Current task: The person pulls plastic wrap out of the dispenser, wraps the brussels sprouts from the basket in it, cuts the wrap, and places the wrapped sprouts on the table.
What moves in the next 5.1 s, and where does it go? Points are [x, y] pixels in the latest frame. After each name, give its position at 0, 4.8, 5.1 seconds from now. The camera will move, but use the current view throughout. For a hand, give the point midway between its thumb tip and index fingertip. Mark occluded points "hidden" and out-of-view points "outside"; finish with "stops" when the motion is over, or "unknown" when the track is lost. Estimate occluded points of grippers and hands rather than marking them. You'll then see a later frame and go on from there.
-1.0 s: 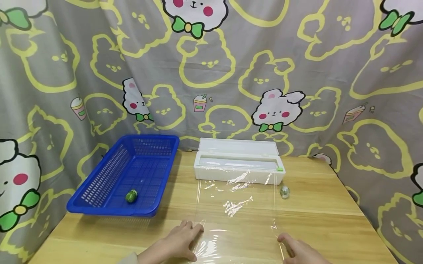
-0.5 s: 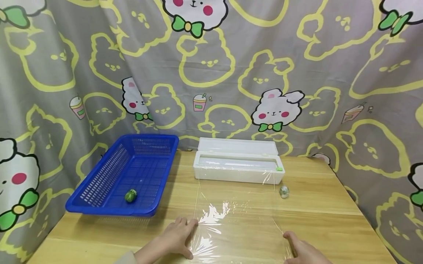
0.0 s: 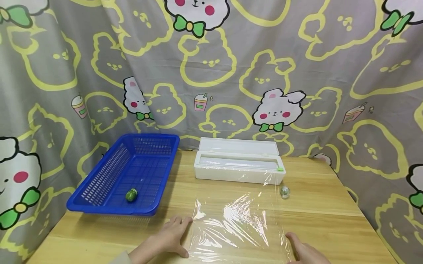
green brussels sprout: [132, 195] [218, 211] [232, 223]
left hand: [189, 242] [224, 217] [239, 230]

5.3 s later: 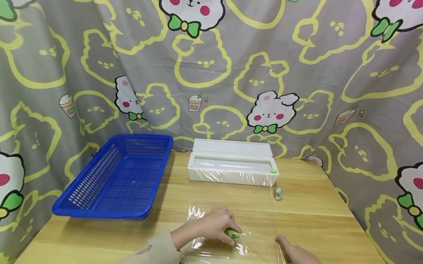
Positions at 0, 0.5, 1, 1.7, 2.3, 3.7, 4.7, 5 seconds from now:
left hand: [239, 241] [241, 244] [242, 244] [217, 229] [186, 262] [192, 246] [191, 234] [190, 231]
right hand: [277, 256] [277, 256] [277, 257] [279, 258] [278, 263] outside [283, 249] [282, 247]

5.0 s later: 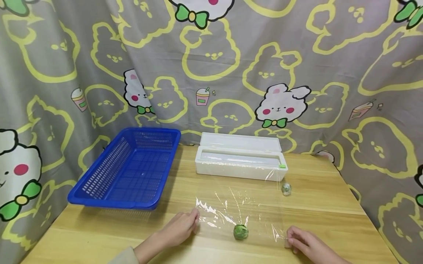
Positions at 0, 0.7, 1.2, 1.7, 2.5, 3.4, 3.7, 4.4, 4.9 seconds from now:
left hand: [197, 224] [199, 215] [197, 218] [201, 219] [202, 226] [240, 228] stops
right hand: [290, 244] [286, 234] [285, 233] [286, 235] [286, 238] [286, 238] [286, 237] [248, 225] [245, 229]

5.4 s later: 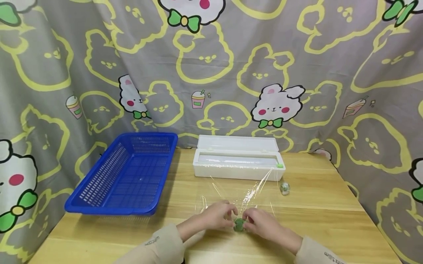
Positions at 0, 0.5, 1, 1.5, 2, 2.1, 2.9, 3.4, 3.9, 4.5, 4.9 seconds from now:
green brussels sprout: [239, 224] [239, 220] [239, 217] [238, 215] [238, 214] [238, 213] [239, 210] [239, 207] [238, 204] [239, 202] [239, 199]
sheet of clear plastic wrap: [239, 207] [239, 205] [239, 204] [238, 203] [239, 202] [239, 202] [239, 200] [239, 198] [238, 196] stops
left hand: [236, 223] [238, 224] [238, 220] [238, 215] [237, 217] [237, 216] [237, 211] [241, 208] [238, 206] [238, 202] [238, 200]
right hand: [244, 226] [244, 222] [242, 220] [242, 218] [242, 214] [242, 213] [242, 212] [243, 209] [241, 203] stops

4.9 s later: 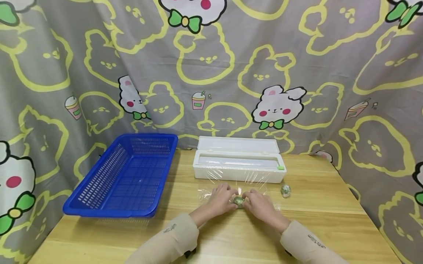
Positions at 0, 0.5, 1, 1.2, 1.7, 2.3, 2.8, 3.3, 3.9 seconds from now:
green brussels sprout: [239, 201] [239, 199] [239, 197] [239, 197] [238, 193] [239, 190] stops
sheet of clear plastic wrap: [239, 195] [239, 193] [239, 192] [239, 192] [238, 190] [239, 188] stops
left hand: [239, 203] [238, 201] [237, 198] [237, 197] [236, 195] [237, 190] stops
right hand: [243, 203] [242, 199] [242, 202] [242, 200] [243, 196] [243, 191] [242, 190] [243, 190] [268, 165]

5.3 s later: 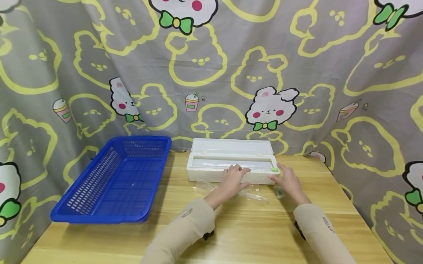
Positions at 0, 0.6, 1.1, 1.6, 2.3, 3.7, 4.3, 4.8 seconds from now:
small green slide cutter: [274, 169] [274, 169] [274, 169] [276, 170] [273, 170] [255, 169] [229, 167] [209, 166]
left hand: [251, 178] [272, 170] [274, 170] [276, 172] [273, 172] [254, 171] [229, 169] [207, 168]

